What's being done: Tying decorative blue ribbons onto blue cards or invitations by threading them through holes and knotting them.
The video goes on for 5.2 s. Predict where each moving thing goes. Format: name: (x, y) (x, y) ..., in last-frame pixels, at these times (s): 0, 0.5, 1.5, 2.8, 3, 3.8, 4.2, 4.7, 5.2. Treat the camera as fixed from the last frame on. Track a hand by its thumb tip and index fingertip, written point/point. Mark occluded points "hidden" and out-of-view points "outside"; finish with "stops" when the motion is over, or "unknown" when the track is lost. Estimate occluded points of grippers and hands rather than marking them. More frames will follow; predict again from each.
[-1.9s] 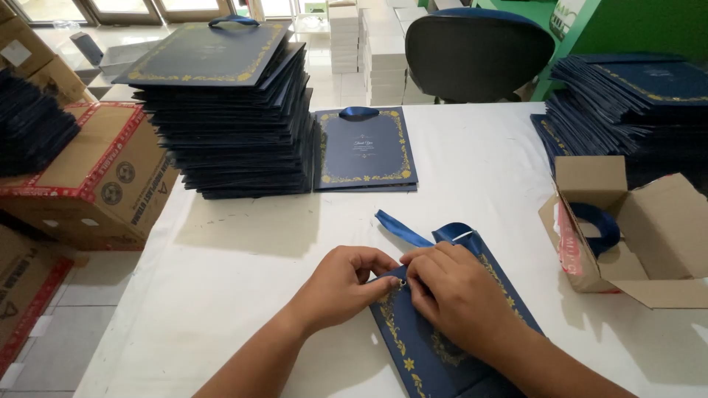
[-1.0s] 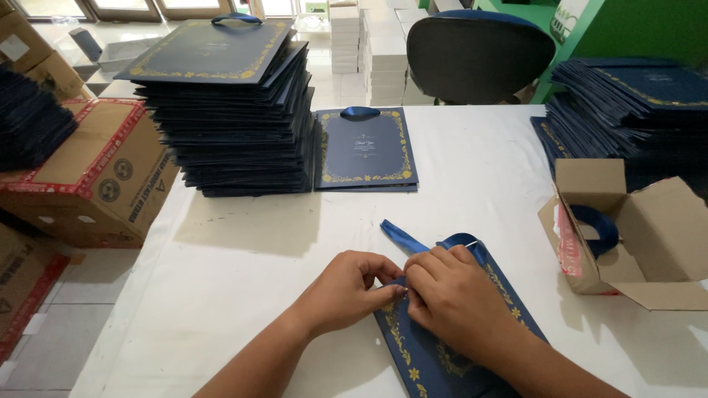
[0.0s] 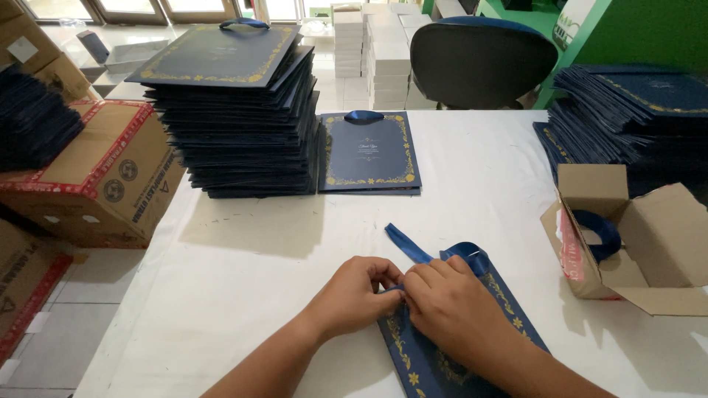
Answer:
navy paper bag with gold border: (462, 349) (466, 346) (467, 349) (472, 354) (467, 350) (423, 362) (424, 365) (436, 350) (434, 349)
blue satin ribbon: (439, 255) (442, 254) (437, 260) (433, 262) (429, 262) (420, 284) (419, 287) (414, 266) (408, 263)
left hand: (396, 296)/(404, 295) (393, 289)/(407, 289) (401, 303)/(409, 310) (401, 304)/(410, 310) (379, 271)/(385, 275) (373, 241)/(352, 263) (369, 272)/(365, 268) (367, 266)/(372, 268) (374, 256)/(381, 249)
right hand: (412, 288)/(416, 299) (418, 291)/(416, 301) (411, 304)/(415, 304) (404, 330)/(410, 306) (395, 345)/(393, 290) (457, 256)/(471, 273) (478, 287)/(475, 290) (469, 257)/(469, 262) (441, 257)/(440, 254)

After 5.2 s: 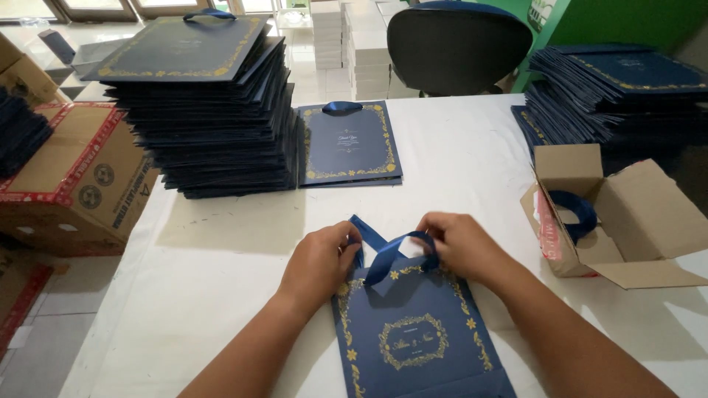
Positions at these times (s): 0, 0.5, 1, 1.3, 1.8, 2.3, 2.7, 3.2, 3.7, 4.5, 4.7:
navy paper bag with gold border: (413, 337) (395, 364) (393, 365) (394, 367) (406, 371) stops
blue satin ribbon: (387, 254) (391, 287) (392, 283) (392, 282) (390, 278) (387, 274) (385, 275) (386, 290) (383, 271) stops
left hand: (352, 249)/(359, 242) (355, 245)/(367, 203) (369, 269)/(355, 278) (359, 259)/(351, 266) (365, 257)/(348, 281) (356, 265)/(350, 270) (364, 250)/(347, 241) (341, 213)/(350, 214) (370, 230)/(374, 224) (373, 238)/(380, 226) (382, 249)/(389, 233)
right hand: (420, 246)/(419, 243) (408, 270)/(411, 271) (417, 268)/(417, 271) (414, 260)/(416, 263) (411, 256)/(423, 270) (410, 254)/(417, 264) (400, 245)/(406, 230) (408, 208)/(397, 223) (381, 239)/(380, 235) (380, 247)/(381, 248) (376, 253)/(376, 254)

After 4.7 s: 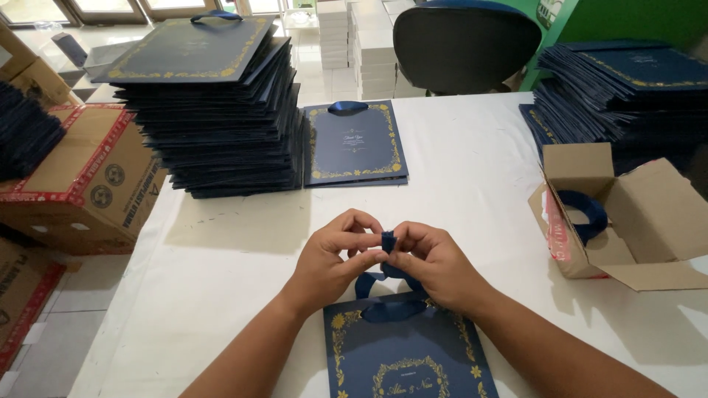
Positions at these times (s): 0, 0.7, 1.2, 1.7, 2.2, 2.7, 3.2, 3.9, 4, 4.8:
navy paper bag with gold border: (408, 369) (408, 369) (408, 369) (408, 369) (403, 362) (395, 333) (387, 348) (381, 342) stops
blue satin ribbon: (391, 274) (382, 275) (383, 265) (383, 260) (381, 253) (391, 257) (375, 276) (373, 265) (373, 263) (377, 258)
left hand: (387, 250)/(394, 233) (362, 223)/(374, 218) (350, 213)/(364, 205) (338, 208)/(353, 202) (345, 212)/(359, 212) (379, 244)/(384, 254) (365, 265)/(353, 282) (361, 263)/(366, 217) (363, 269)/(373, 211) (374, 257)/(388, 214)
right hand: (381, 254)/(381, 254) (376, 270)/(373, 267) (376, 272)/(385, 260) (384, 263)/(382, 245) (385, 256)/(367, 275) (386, 253)/(378, 225) (369, 277)/(369, 259) (379, 268)/(383, 273) (382, 268)/(382, 269) (394, 257)/(395, 268)

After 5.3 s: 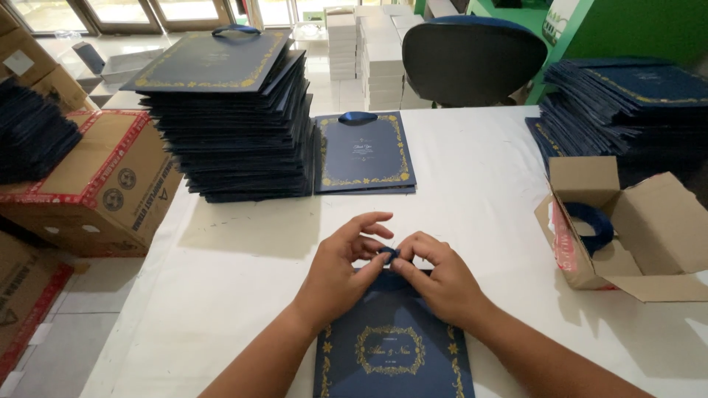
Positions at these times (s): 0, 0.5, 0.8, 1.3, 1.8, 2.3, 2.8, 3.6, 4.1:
navy paper bag with gold border: (391, 347) (394, 347) (397, 345) (395, 348) (397, 349) (399, 351) (400, 352) (412, 362) (412, 365)
blue satin ribbon: (388, 263) (399, 260) (400, 261) (393, 263) (392, 268) (391, 267) (393, 267) (396, 276) (391, 277)
left hand: (388, 255)/(393, 217) (392, 258)/(395, 210) (390, 250)/(399, 248) (384, 248)/(388, 251) stops
right hand: (396, 258)/(403, 272) (406, 255)/(397, 244) (408, 256)/(400, 248) (395, 257)/(401, 254) (398, 256)/(392, 253) (397, 253)/(393, 255) (399, 256)/(406, 269) (399, 250)/(393, 262) (394, 256)/(401, 272)

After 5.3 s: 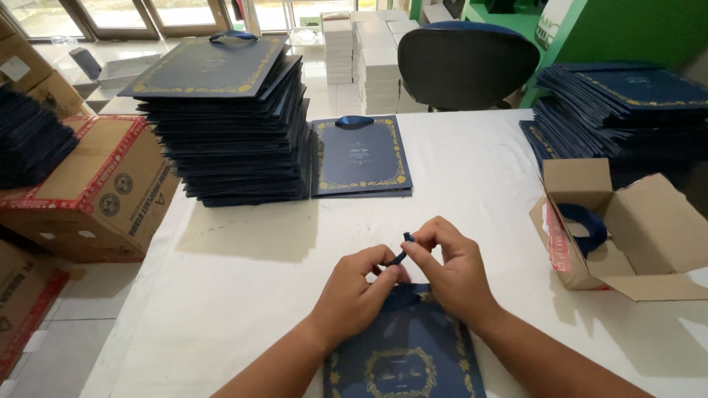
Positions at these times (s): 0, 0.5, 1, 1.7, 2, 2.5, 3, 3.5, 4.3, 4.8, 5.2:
navy paper bag with gold border: (400, 365) (395, 362) (395, 362) (396, 363) (396, 362) (397, 361) (427, 359) (455, 350) (460, 319) (452, 299) (365, 366)
blue satin ribbon: (399, 271) (397, 270) (396, 272) (398, 273) (399, 272) (400, 270) (429, 259) (446, 320) (452, 316) (445, 263) (359, 359)
left hand: (397, 265)/(396, 282) (386, 258)/(398, 282) (388, 258)/(400, 283) (391, 259)/(404, 280) (391, 259)/(403, 282) (391, 255)/(390, 249) (375, 286)/(374, 282) (398, 396)/outside (432, 366)/(390, 387) (411, 342)/(378, 240) (331, 237)/(346, 248)
right hand: (407, 243)/(415, 255) (414, 242)/(407, 239) (412, 252)/(400, 247) (413, 243)/(410, 249) (414, 243)/(412, 249) (419, 238)/(416, 233) (446, 214)/(452, 197) (499, 337)/(485, 292) (481, 390)/(491, 360) (514, 306)/(523, 291) (574, 323)/(488, 289)

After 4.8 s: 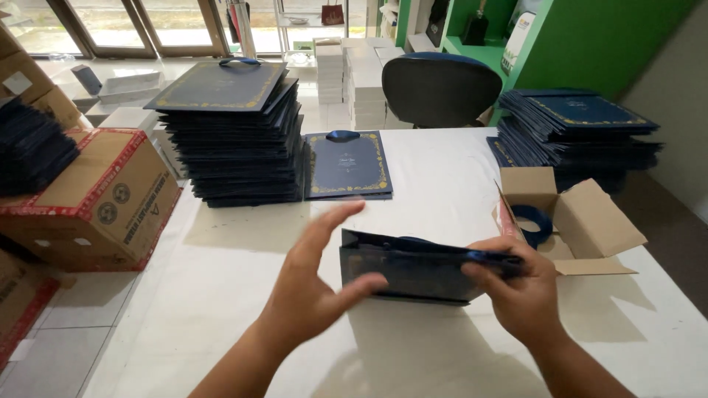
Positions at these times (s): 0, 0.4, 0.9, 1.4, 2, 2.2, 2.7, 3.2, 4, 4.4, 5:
navy paper bag with gold border: (420, 271) (349, 321) (363, 203) (345, 164) (347, 168) (346, 169) (346, 173) (349, 166) stops
blue satin ribbon: (415, 241) (345, 315) (352, 133) (337, 132) (337, 141) (336, 142) (341, 139) stops
navy paper bag with gold border: (584, 111) (584, 111) (584, 111) (584, 111) (584, 111) (584, 111) (584, 111) (584, 111) (590, 119) (549, 135) (394, 311)
left hand: (382, 280)/(359, 207) (324, 216)/(335, 225) (364, 223)/(370, 224) (346, 233)/(349, 236) (349, 239)/(349, 246) (350, 238)/(350, 246) (354, 233)/(354, 219) (353, 241)/(355, 226) (353, 238)/(357, 228) (328, 214)/(331, 207) (361, 252)/(375, 222)
right hand: (464, 268)/(471, 256) (500, 269)/(443, 253) (421, 206)/(423, 205) (372, 167)/(390, 170) (331, 151)/(342, 138) (329, 156)/(340, 139) (317, 157)/(334, 140) (337, 121)/(354, 99) (616, 134)/(608, 124) (621, 84)/(641, 49) (373, 282)/(384, 227)

